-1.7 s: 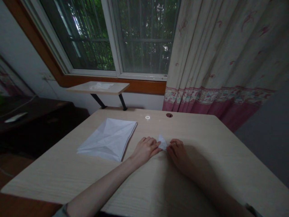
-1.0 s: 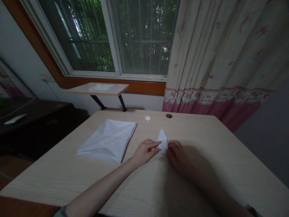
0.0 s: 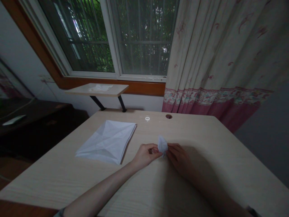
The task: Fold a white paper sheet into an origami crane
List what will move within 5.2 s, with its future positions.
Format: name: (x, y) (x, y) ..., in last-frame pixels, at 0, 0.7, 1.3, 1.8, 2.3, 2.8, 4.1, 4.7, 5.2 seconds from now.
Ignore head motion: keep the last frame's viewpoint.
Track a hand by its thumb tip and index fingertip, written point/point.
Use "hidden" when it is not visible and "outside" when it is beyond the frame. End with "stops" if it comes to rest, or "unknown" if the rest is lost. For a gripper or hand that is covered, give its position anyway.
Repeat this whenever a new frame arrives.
white origami crane: (163, 146) (162, 146) (163, 146) (163, 146) (163, 148) (163, 149) (165, 152) stops
left hand: (162, 154)/(161, 154) (162, 153)/(161, 153) (161, 150)/(162, 150) (160, 148)/(155, 143) (159, 149)/(160, 149) (162, 154)/(165, 150) (161, 153)/(162, 156) unknown
right hand: (169, 152)/(163, 148) (167, 156)/(162, 152) (168, 155)/(163, 151) (167, 157)/(162, 152) (169, 159)/(165, 154) (166, 158)/(162, 148) (169, 157)/(164, 154) (169, 156)/(169, 156) (170, 155)/(171, 157)

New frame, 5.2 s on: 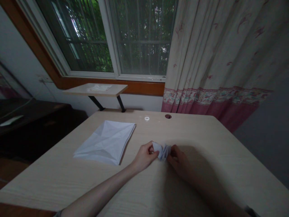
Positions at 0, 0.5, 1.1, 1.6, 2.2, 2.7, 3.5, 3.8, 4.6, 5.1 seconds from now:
white origami crane: (163, 152) (163, 151) (163, 143) (163, 143) (163, 157) (161, 155) (164, 151) stops
left hand: (158, 153)/(157, 152) (158, 149)/(153, 150) (153, 138)/(154, 140) (153, 141)/(153, 141) (156, 142)/(156, 147) (158, 145)/(158, 148) (156, 151)/(163, 144) (156, 151)/(160, 148) (159, 150)/(162, 150) (162, 163)/(166, 155)
right hand: (169, 156)/(170, 157) (171, 150)/(171, 154) (175, 142)/(171, 147) unknown

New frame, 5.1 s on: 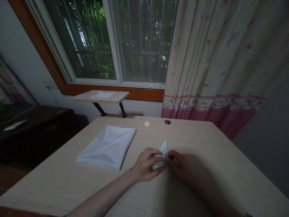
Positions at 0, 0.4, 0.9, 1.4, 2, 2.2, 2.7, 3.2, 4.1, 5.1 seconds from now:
white origami crane: (163, 154) (165, 155) (169, 150) (182, 141) (192, 140) (195, 139) (196, 139) stops
left hand: (161, 168)/(165, 161) (160, 162)/(163, 163) (160, 155)/(158, 154) (174, 141)/(170, 141) (180, 139)/(181, 137) (183, 138)/(183, 136) (184, 134)/(182, 132) (171, 130)/(173, 127) (116, 140)/(118, 135) (106, 143)/(103, 139)
right hand: (169, 158)/(168, 161) (171, 152)/(168, 150) (175, 144)/(175, 140) (189, 139)/(191, 136) (201, 138)/(202, 137) (204, 138)/(202, 137) (205, 137)/(204, 133) (204, 137)/(203, 132) (143, 143)/(142, 139) (128, 149)/(126, 149)

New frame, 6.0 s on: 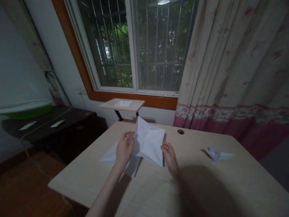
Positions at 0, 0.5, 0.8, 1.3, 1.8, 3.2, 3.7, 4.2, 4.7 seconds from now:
creased white paper sheet: (148, 142) (168, 150) (173, 159) (175, 160) (176, 160) (179, 166) (176, 166) (179, 172) (177, 174)
left hand: (133, 138)/(136, 134) (150, 144)/(152, 139) (154, 153)/(157, 148) (159, 154)/(160, 149) (160, 158)/(161, 145) (156, 154)/(155, 136) unknown
right hand: (161, 145)/(161, 145) (179, 150)/(180, 148) (187, 158)/(186, 151) (188, 158)/(188, 150) (189, 160)/(188, 149) (192, 158)/(199, 143) (201, 157)/(201, 145) (204, 157)/(190, 161) (185, 172)/(179, 167)

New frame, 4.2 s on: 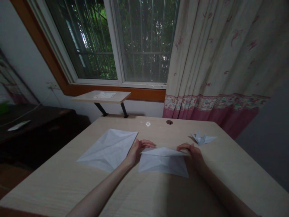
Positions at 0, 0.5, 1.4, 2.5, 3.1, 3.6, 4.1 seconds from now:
left hand: (138, 138)/(152, 144) (157, 152)/(160, 155) (160, 161)/(164, 152) (161, 164)/(162, 150) (160, 163)/(161, 150) (160, 170)/(163, 155) (161, 163)/(161, 161)
right hand: (190, 143)/(178, 149) (173, 160)/(168, 156) (170, 164)/(164, 152) (166, 169)/(163, 151) (165, 175)/(164, 151) (167, 170)/(166, 152) (169, 168)/(165, 156)

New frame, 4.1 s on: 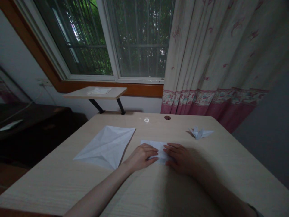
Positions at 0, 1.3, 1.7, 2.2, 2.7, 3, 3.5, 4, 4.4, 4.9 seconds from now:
left hand: (159, 158)/(160, 156) (144, 146)/(149, 144) (146, 144)/(152, 138) (151, 149)/(155, 140) (159, 165)/(159, 145) unknown
right hand: (167, 162)/(163, 151) (176, 148)/(171, 144) (174, 146)/(169, 139) (173, 145)/(170, 137) (177, 142)/(178, 137) (176, 141)/(181, 142) (178, 141)/(179, 146) (178, 139)/(176, 143) (179, 144)/(169, 141) (168, 147)/(161, 144)

